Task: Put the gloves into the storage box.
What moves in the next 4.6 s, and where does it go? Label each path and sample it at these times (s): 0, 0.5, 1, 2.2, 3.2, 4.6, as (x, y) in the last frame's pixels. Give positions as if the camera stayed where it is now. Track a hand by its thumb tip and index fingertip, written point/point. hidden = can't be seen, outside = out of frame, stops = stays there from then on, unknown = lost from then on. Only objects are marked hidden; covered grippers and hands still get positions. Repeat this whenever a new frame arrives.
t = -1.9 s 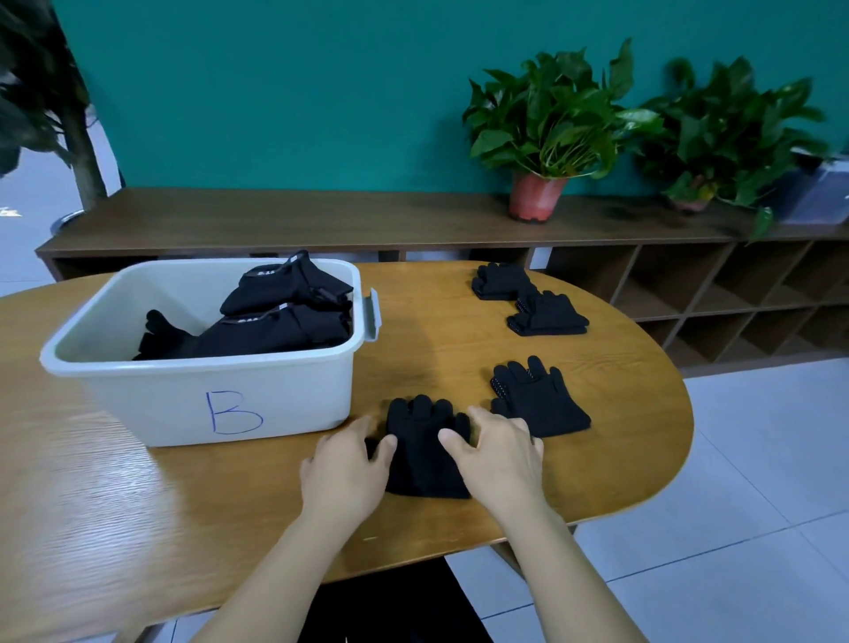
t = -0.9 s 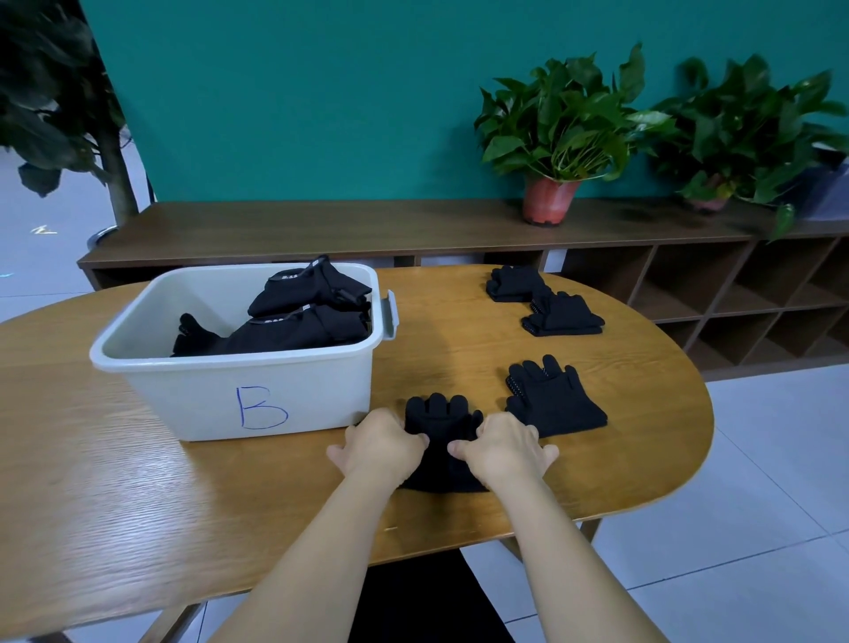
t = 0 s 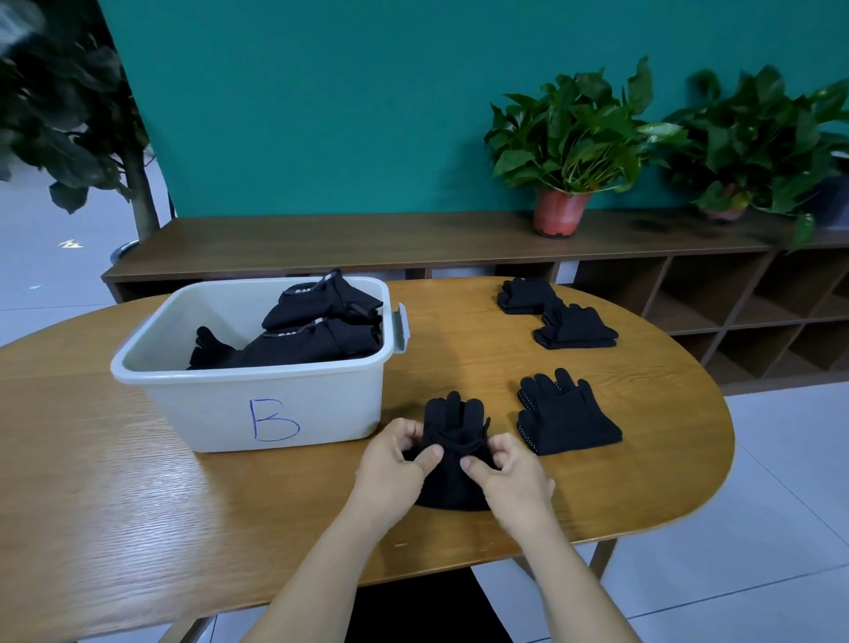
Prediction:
pair of black gloves: (454, 451) (479, 420) (360, 333) (221, 327) (228, 359) (227, 367)
left hand: (440, 445)/(437, 437) (456, 409)/(456, 399) (324, 315)/(323, 299) (187, 299)/(181, 277) (202, 343)/(204, 293) (187, 380)/(223, 355)
right hand: (464, 450)/(479, 440) (486, 428)/(498, 413) (359, 343)/(383, 332) (230, 304)/(260, 294) (231, 347)/(248, 305) (222, 382)/(215, 365)

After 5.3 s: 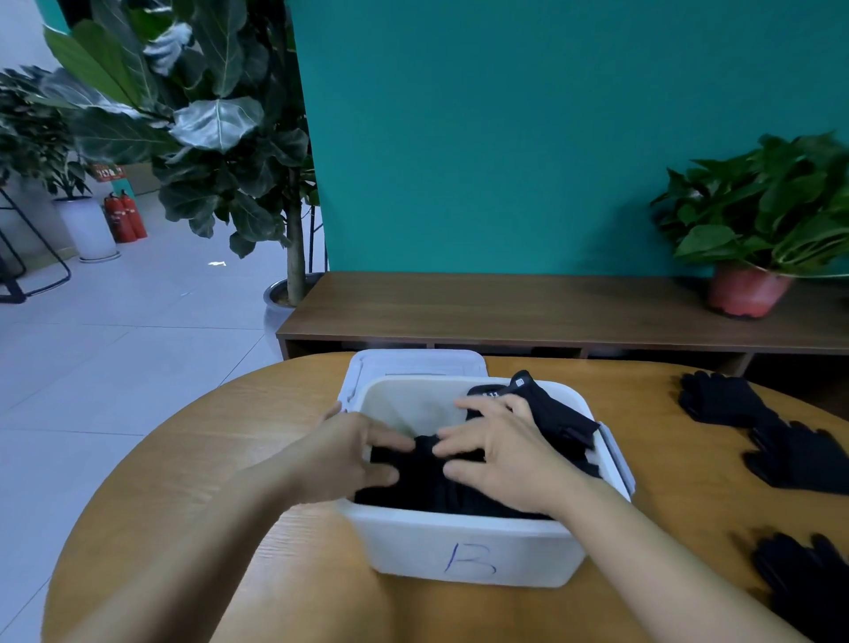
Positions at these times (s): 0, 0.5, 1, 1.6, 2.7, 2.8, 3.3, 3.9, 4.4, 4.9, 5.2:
pair of black gloves: (805, 583) (805, 583) (756, 583) (684, 572) (637, 614) (638, 615) (645, 619) (707, 613) (720, 456) (458, 388) (421, 383)
left hand: (398, 469)/(421, 443) (648, 484)/(668, 442) (840, 620)/(841, 565) outside/(759, 592) (691, 622)/(644, 589) (693, 625)/(651, 596) outside/(650, 614) outside/(738, 640) (765, 490)/(726, 476) (438, 391)/(427, 395) (406, 381)/(394, 382)
right hand: (441, 459)/(426, 444) (665, 484)/(650, 462) outside outside/(793, 590) (714, 642)/(729, 602) outside/(730, 616) outside/(733, 613) outside/(801, 642) (812, 512)/(802, 473) (474, 391)/(473, 374) (438, 383)/(433, 376)

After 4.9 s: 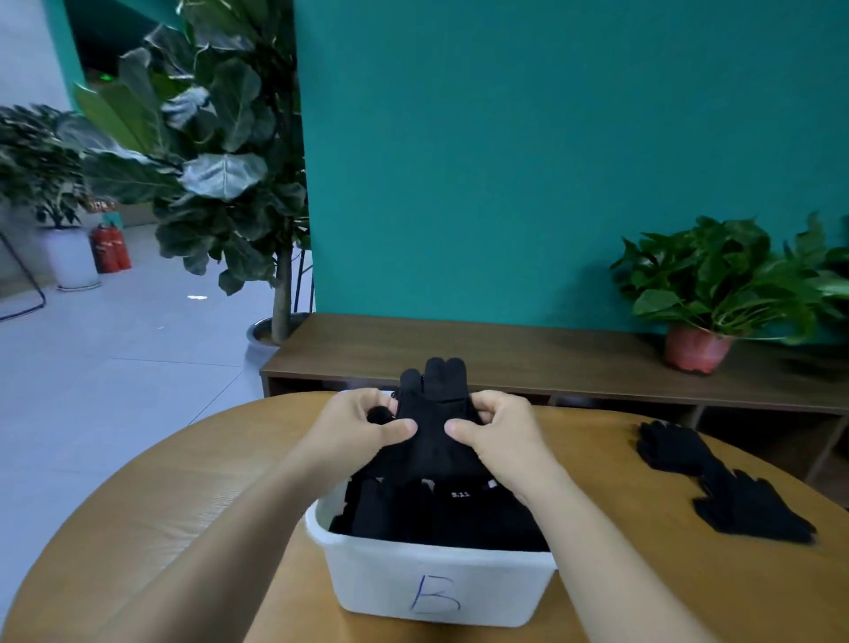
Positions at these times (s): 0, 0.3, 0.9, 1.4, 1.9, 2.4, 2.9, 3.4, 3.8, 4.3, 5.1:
pair of black gloves: (430, 426) (392, 416) (392, 449) (387, 458) (389, 460) (388, 466) (386, 470) (391, 468) (401, 472) stops
pair of black gloves: (751, 506) (751, 506) (751, 506) (751, 506) (751, 506) (751, 506) (751, 506) (751, 506) (751, 506) (751, 506) (726, 506)
left hand: (410, 425)/(400, 429) (382, 417)/(371, 417) (382, 429)/(362, 440) (367, 437)/(371, 420) (357, 473)/(383, 434) (364, 463)/(391, 432) (353, 466)/(365, 455) (355, 464)/(377, 444) (403, 465)/(422, 428) (644, 481)/(649, 441) (747, 510)/(744, 477)
right hand: (441, 426)/(441, 411) (411, 420)/(407, 413) (413, 445)/(419, 445) (404, 457)/(425, 459) (411, 467)/(395, 434) (400, 462)/(399, 441) (396, 471)/(400, 459) (404, 469)/(411, 471) (459, 457)/(450, 444) (658, 492)/(651, 456) (788, 507)/(772, 481)

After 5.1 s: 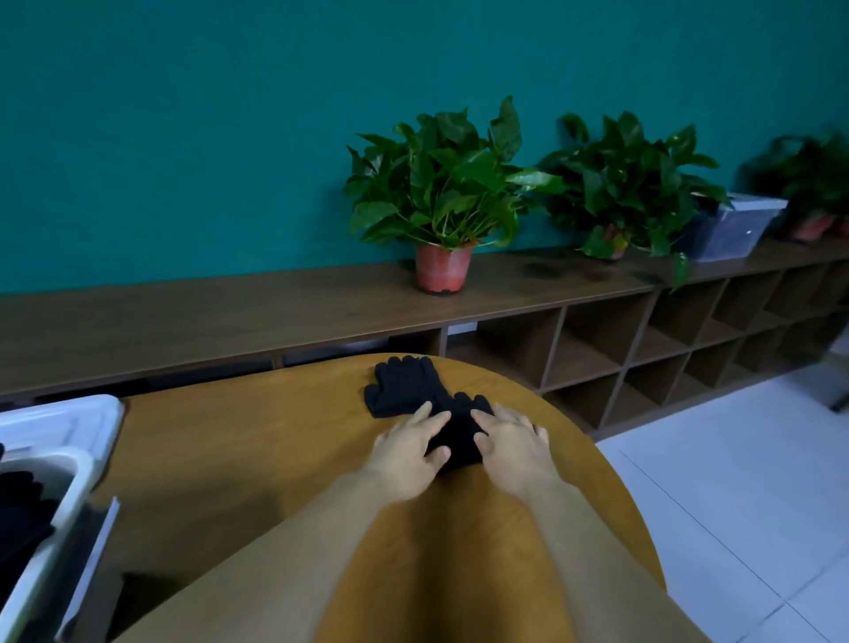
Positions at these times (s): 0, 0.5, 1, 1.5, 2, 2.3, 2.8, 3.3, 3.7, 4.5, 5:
pair of black gloves: (459, 430) (461, 432) (443, 482) (404, 576) outside outside outside outside outside (164, 400) outside
left hand: (445, 445)/(448, 405) (449, 464)/(454, 431) (419, 551)/(431, 501) outside outside outside outside outside outside outside outside
right hand: (481, 428)/(474, 401) (487, 453)/(474, 423) (481, 536)/(458, 484) outside/(417, 609) outside outside outside outside outside outside/(73, 325) outside

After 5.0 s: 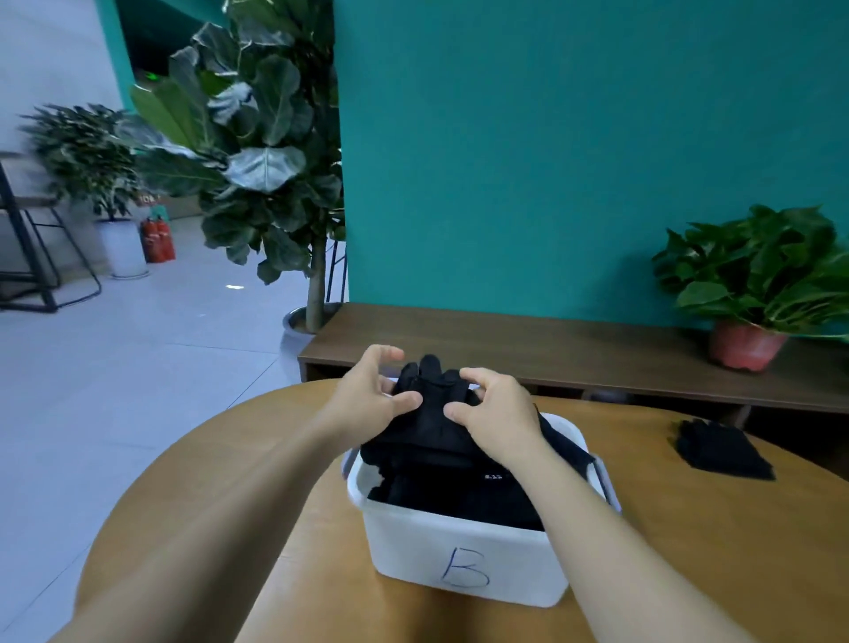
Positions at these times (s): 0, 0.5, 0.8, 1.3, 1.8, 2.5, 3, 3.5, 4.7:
pair of black gloves: (427, 415) (420, 466) (421, 466) (420, 467) (424, 468) (424, 468) (408, 457) stops
left hand: (418, 398)/(402, 357) (413, 447)/(399, 394) (410, 466)/(401, 403) (375, 490)/(416, 461) (377, 491)/(421, 452) (378, 488)/(425, 439) (517, 434)/(521, 385) (744, 485)/(726, 427) (700, 455)/(699, 435)
right hand: (445, 405)/(458, 367) (442, 465)/(449, 425) (433, 484)/(445, 436) (431, 512)/(418, 454) (451, 516)/(431, 459) (449, 507)/(430, 450) (567, 452)/(550, 415) (775, 497)/(778, 452) (729, 455)/(725, 438)

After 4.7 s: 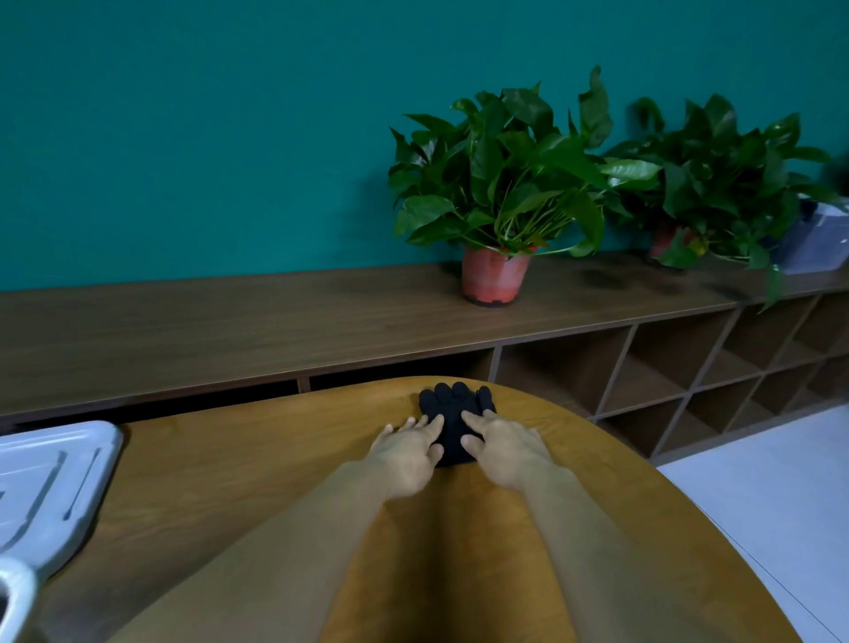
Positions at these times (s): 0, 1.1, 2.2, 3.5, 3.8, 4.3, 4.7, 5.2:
pair of black gloves: (455, 419) outside outside outside outside outside hidden hidden
left hand: (434, 441)/(437, 408) outside outside outside outside outside unknown
right hand: (465, 433)/(465, 405) outside outside outside outside outside outside/(292, 587) outside

